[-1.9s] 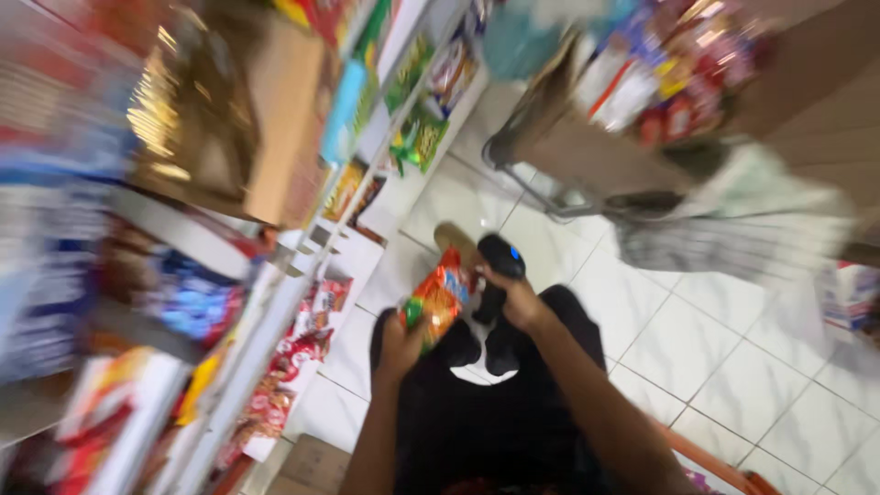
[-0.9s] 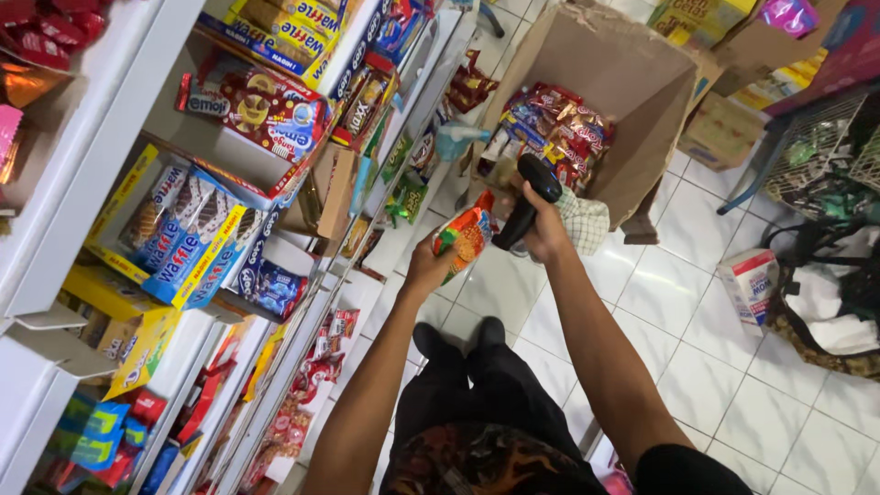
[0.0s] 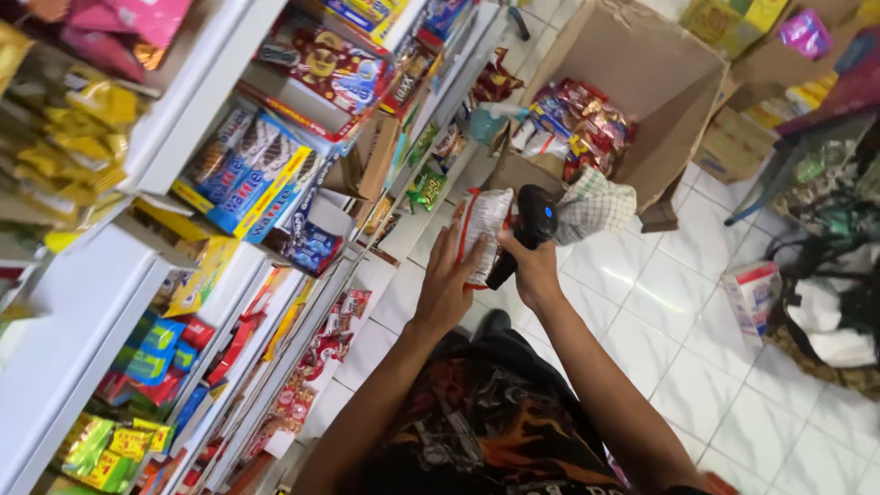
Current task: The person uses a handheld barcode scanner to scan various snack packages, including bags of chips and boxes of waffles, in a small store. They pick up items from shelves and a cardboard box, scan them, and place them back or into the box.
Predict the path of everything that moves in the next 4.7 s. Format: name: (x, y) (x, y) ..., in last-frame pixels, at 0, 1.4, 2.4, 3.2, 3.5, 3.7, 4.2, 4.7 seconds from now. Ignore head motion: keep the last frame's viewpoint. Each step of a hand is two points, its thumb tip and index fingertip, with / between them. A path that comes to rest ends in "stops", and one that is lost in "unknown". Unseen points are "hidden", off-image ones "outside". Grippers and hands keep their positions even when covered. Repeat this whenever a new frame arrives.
black barcode scanner: (531, 224) (483, 325) (490, 297) (550, 86) hidden hidden hidden hidden
red TicTac snack bag: (483, 237) (403, 245) (412, 275) (82, 74) hidden hidden hidden hidden
left hand: (467, 277)/(485, 235) (417, 264)/(408, 246) (439, 308)/(398, 275) (188, 342)/(39, 270) unknown
right hand: (500, 236)/(511, 221) (476, 357)/(483, 351) (456, 336)/(467, 309) (411, 155)/(443, 47) unknown

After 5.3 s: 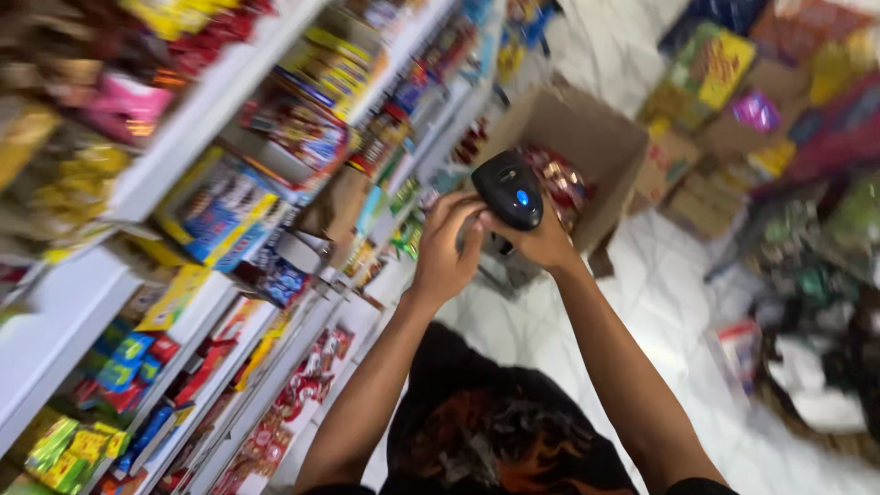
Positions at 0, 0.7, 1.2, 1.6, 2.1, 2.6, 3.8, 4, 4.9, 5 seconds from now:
black barcode scanner: (507, 191) (615, 268) (592, 257) (606, 249) (619, 250) (636, 258) (638, 250) (632, 246) (690, 230) (650, 232)
red TicTac snack bag: hidden (530, 228) (530, 228) (530, 228) (530, 228) (530, 228) (530, 228) (542, 223) (597, 201) (585, 210)
checkered cloth: (561, 258) (561, 258) (561, 258) (561, 258) (561, 258) (582, 262) (573, 260) (574, 253) (613, 237) (597, 247)
tan cloth: hidden (534, 231) (534, 231) (534, 231) (574, 228) (593, 180) (527, 162) stops
left hand: (480, 220)/(482, 203) (569, 250)/(570, 247) (547, 251)/(548, 247) (529, 247)/(527, 240) (567, 241)/(559, 235) (589, 183)/(591, 178) (560, 221)/(560, 196) (551, 231)/(562, 210) (612, 194)/(599, 197) (610, 192)/(604, 201)
right hand: (485, 217)/(498, 179) (595, 269)/(594, 273) (587, 269)/(593, 260) (592, 256)/(604, 253) (600, 254)/(603, 254) (613, 268)/(619, 258) (618, 248)/(625, 246) (612, 245)/(616, 244) (646, 221)/(667, 221) (610, 224)/(624, 236)

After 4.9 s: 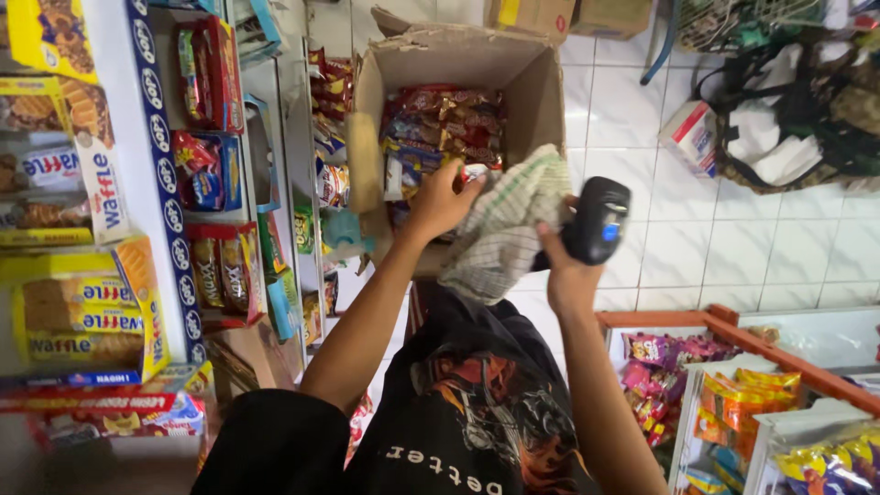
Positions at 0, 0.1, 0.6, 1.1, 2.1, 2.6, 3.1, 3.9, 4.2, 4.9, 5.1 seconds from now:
black barcode scanner: (595, 221) (548, 233) (545, 318) (586, 309) (529, 321) (477, 387) (437, 464) outside outside (413, 487) outside
red TicTac snack bag: (470, 182) (461, 217) (486, 336) (481, 392) (440, 405) (429, 438) (332, 491) outside outside outside outside
checkered cloth: (509, 223) (496, 237) (513, 265) (528, 308) (458, 237) stops
left hand: (484, 179)/(470, 180) (480, 193)/(477, 195) (470, 314)/(473, 292) (427, 412)/(451, 376) (416, 426)/(413, 391) (400, 454)/(413, 423) (368, 489)/(325, 474) outside outside outside/(348, 487) outside
right hand: (538, 230)/(564, 210) (497, 249)/(520, 243) (511, 333)/(532, 316) (573, 341)/(549, 326) (502, 342)/(507, 328) (458, 416)/(457, 395) (438, 493)/(444, 470) outside outside outside outside

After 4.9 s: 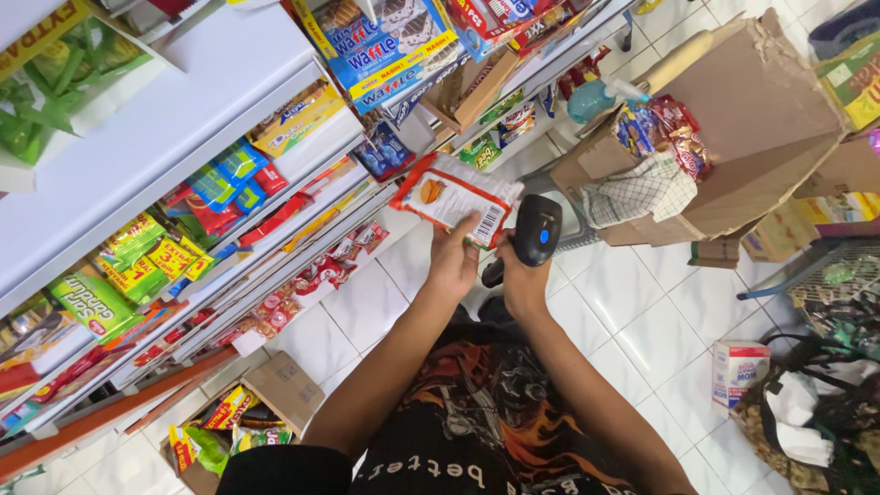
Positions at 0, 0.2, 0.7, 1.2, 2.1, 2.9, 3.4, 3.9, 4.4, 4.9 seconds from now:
black barcode scanner: (535, 230) (521, 238) (505, 266) (509, 246) (658, 112) (833, 37) outside hidden hidden outside
red TicTac snack bag: (457, 198) (447, 193) (440, 181) (434, 178) (561, 76) outside hidden hidden hidden hidden
left hand: (471, 218)/(458, 199) (470, 225)/(457, 202) (460, 221)/(443, 194) (459, 226)/(440, 195) (511, 153)/(502, 107) (610, 33)/outside unknown
right hand: (499, 242)/(507, 236) (497, 265)/(499, 254) (496, 300)/(509, 296) (493, 277)/(509, 266) (585, 153)/(628, 81) (680, 49)/outside unknown

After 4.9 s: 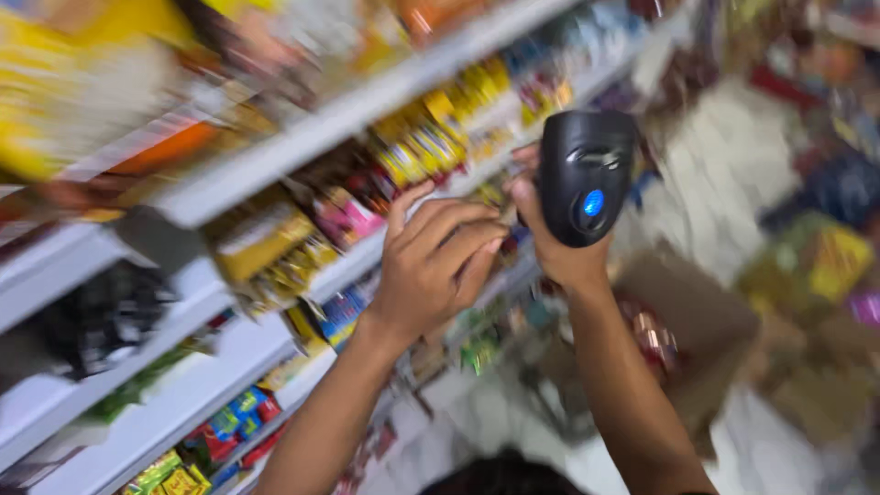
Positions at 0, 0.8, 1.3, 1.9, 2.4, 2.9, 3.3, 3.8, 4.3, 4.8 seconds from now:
black barcode scanner: (584, 176) (630, 423) (630, 407) (633, 407) (625, 423) (633, 420) (643, 421) (618, 424) (606, 390) (566, 387)
checkered cloth: (619, 375) (619, 375) (619, 375) (613, 380) (595, 402) (595, 402) (606, 395) (578, 410) (563, 390) (543, 403)
left hand: (494, 240)/(498, 230) (568, 403)/(578, 388) (588, 371)/(607, 365) (585, 370)/(599, 371) (569, 397)/(580, 393) (570, 401)/(582, 382) (574, 413)/(580, 387) (577, 426)/(567, 411) (560, 399)/(544, 380) (552, 424)/(530, 398)
right hand: (518, 185)/(534, 153) (619, 429)/(636, 408) (629, 420)/(635, 406) (628, 419)/(636, 398) (617, 439)/(622, 426) (618, 425)/(622, 427) (622, 424)/(630, 425) (605, 438)/(615, 449) (599, 410)/(604, 386) (560, 410)/(559, 393)

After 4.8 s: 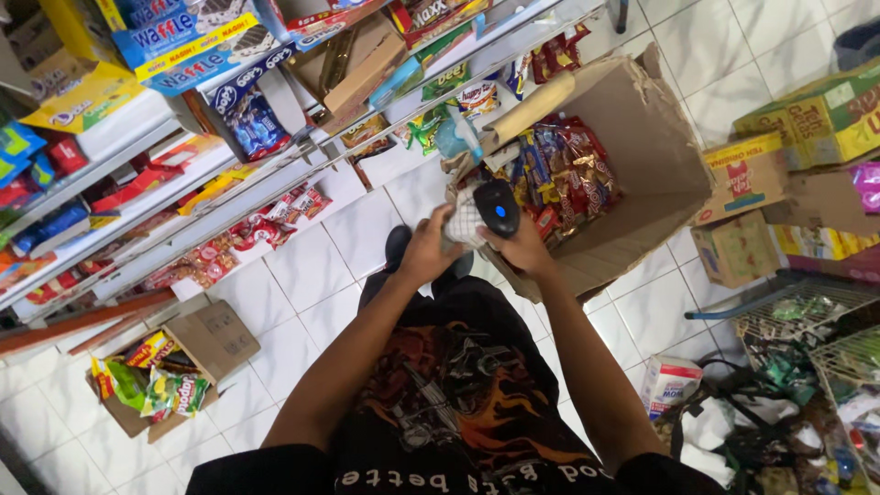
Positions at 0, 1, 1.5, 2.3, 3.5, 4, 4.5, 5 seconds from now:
black barcode scanner: (496, 209) (501, 217) (511, 193) (503, 199) (482, 194) (482, 194) (335, 266) (273, 317)
checkered cloth: (463, 220) (466, 225) (469, 213) (479, 202) (510, 203) (510, 203) (387, 260) (324, 311)
tan cloth: (531, 109) (531, 109) (531, 109) (531, 109) (531, 109) (531, 109) (367, 161) (299, 223)
large open cardboard box of snacks: (588, 176) (588, 176) (588, 176) (588, 176) (585, 182) (570, 178) (444, 209) (372, 264)
left hand: (464, 244)/(451, 211) (449, 236)/(451, 219) (453, 223)/(443, 202) (483, 234)/(487, 220) (491, 216)/(471, 199) (458, 232)/(463, 223) (335, 295)/(339, 291) (275, 338)/(280, 333)
right hand: (479, 232)/(486, 213) (485, 239)/(492, 226) (493, 212)/(509, 197) (497, 218)/(509, 206) (565, 220)/(586, 203) (591, 272)/(586, 276) (468, 310)/(466, 306) (403, 347)/(402, 340)

